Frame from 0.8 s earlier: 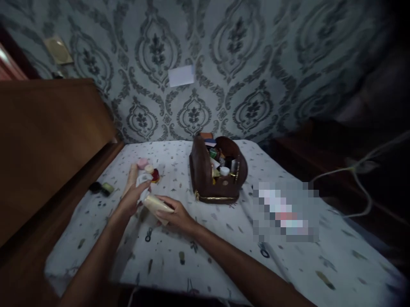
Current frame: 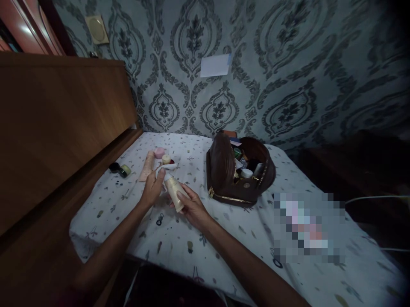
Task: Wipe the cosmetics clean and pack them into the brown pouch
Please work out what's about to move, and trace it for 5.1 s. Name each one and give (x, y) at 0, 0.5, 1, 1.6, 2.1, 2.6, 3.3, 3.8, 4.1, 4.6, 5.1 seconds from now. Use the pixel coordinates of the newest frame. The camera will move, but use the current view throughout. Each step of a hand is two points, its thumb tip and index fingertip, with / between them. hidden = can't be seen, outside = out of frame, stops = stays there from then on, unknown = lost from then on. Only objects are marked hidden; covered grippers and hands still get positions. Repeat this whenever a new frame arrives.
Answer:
pale yellow tube with white cap: (174, 193) (174, 194) (185, 195) (189, 193) (190, 183) (187, 191) (186, 196) (189, 197) (187, 195) (183, 192) (182, 189)
white wipe: (163, 167) (163, 172) (184, 176) (180, 176) (190, 202) (181, 185) (176, 188) (187, 188) (179, 190) (178, 214) (184, 221)
right hand: (177, 192)/(172, 183) (177, 196)/(171, 188) (187, 180)/(180, 184) (193, 179)/(184, 192) (193, 177)/(187, 180) (188, 178)/(183, 183) (188, 180)/(179, 193) (190, 180)/(185, 185) (189, 179)/(185, 184) (192, 180)/(189, 178) (195, 180)/(190, 177)

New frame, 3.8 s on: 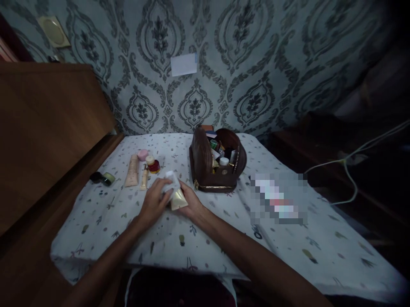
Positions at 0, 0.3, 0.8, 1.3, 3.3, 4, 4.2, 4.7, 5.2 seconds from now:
pale yellow tube with white cap: (176, 194) (175, 192) (173, 190) (173, 187) (222, 125) (221, 122) (216, 124) (210, 127) hidden
white wipe: (170, 184) (163, 188) (166, 212) (172, 216) (185, 160) (212, 138) (210, 138) (204, 137) (202, 137)
left hand: (170, 189)/(172, 184) (166, 186)/(166, 181) (168, 191)/(165, 188) (179, 198)/(177, 190) (192, 159)/(190, 154) (211, 139)/(218, 136) (210, 138)/(214, 138) (203, 137)/(208, 137) (202, 138)/(206, 137)
right hand: (173, 176)/(169, 182) (173, 176)/(169, 181) (176, 177)/(173, 175) (177, 176)/(174, 174) (229, 127)/(225, 123) (224, 125)/(222, 124) (217, 127)/(218, 127) (211, 130)/(207, 129) (206, 134)/(204, 133)

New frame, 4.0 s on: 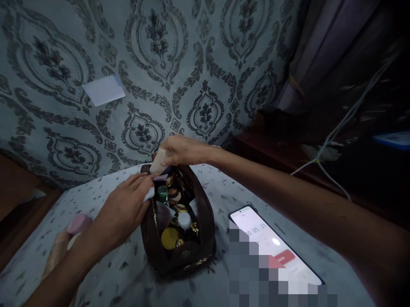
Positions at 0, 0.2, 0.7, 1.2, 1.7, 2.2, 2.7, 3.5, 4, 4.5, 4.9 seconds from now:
pale yellow tube with white cap: (160, 160) (155, 163) (151, 166) hidden hidden hidden hidden hidden hidden hidden hidden
white wipe: (149, 193) (145, 194) (133, 197) (131, 199) (132, 198) (133, 198) (134, 197) (126, 203) (108, 224) (73, 293) outside
left hand: (147, 196)/(159, 185) (144, 196)/(153, 190) (131, 200)/(142, 194) (129, 201)/(139, 196) (130, 201)/(141, 195) (131, 201)/(142, 195) (132, 201)/(143, 195) (128, 204)/(137, 198) (109, 227)/(121, 218) (73, 300)/(84, 289) outside/(58, 302)
right hand: (164, 164)/(162, 162) (158, 167)/(160, 166) (153, 171)/(150, 168) (152, 175)/(152, 170) (160, 174)/(158, 174) (157, 175)/(156, 173) (159, 171)/(155, 176) (161, 171)/(157, 177) (155, 169)/(154, 173) (95, 237)/(133, 243) outside

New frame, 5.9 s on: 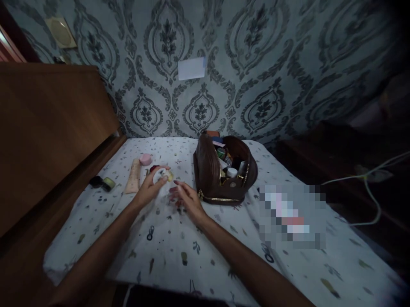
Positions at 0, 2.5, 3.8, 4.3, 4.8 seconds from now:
white wipe: (159, 177) (165, 196) (162, 207) (165, 215) (163, 210)
small jar with pale yellow lid: (168, 177) (172, 195) (167, 198) (168, 199) (175, 192)
left hand: (167, 176)/(168, 169) (174, 194)/(168, 197) (167, 188)/(172, 184) (170, 202)/(176, 193) (165, 182)/(171, 194)
right hand: (176, 187)/(172, 184) (168, 201)/(170, 187) (162, 206)/(165, 190) (163, 205)/(167, 187) (170, 196)/(173, 184)

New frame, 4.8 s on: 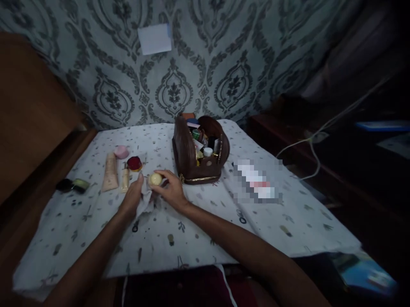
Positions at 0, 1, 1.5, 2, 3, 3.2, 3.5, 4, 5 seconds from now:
white wipe: (145, 200) (144, 192) (144, 187) (139, 185) (127, 179) (139, 185) (142, 179) (141, 184) (140, 193)
red jar with gold lid: (134, 164) (134, 164) (134, 164) (135, 162) (148, 181) (150, 192) (147, 197) (154, 184) (146, 201)
right hand: (149, 185)/(152, 173) (150, 187)/(150, 173) (154, 183)/(155, 176) (153, 189)/(148, 177) (143, 192)/(147, 174) (139, 202)/(141, 182) (140, 211)/(141, 187) (148, 194)/(156, 176) (144, 207)/(141, 191)

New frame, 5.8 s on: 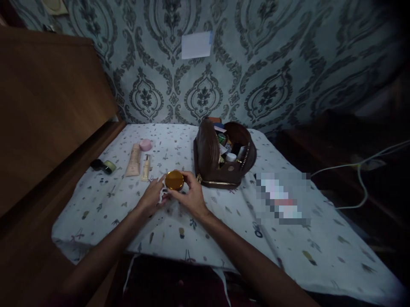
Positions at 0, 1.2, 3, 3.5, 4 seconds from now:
white wipe: (163, 192) (172, 182) hidden hidden (208, 148)
red jar with gold lid: (174, 182) (183, 183) (209, 168) (225, 167) (274, 138)
left hand: (171, 174)/(167, 186) (179, 183)/(172, 185) unknown
right hand: (168, 189)/(175, 174) (176, 187)/(176, 176) (198, 181)/(207, 156) (213, 180)/(225, 151) (263, 148)/(271, 120)

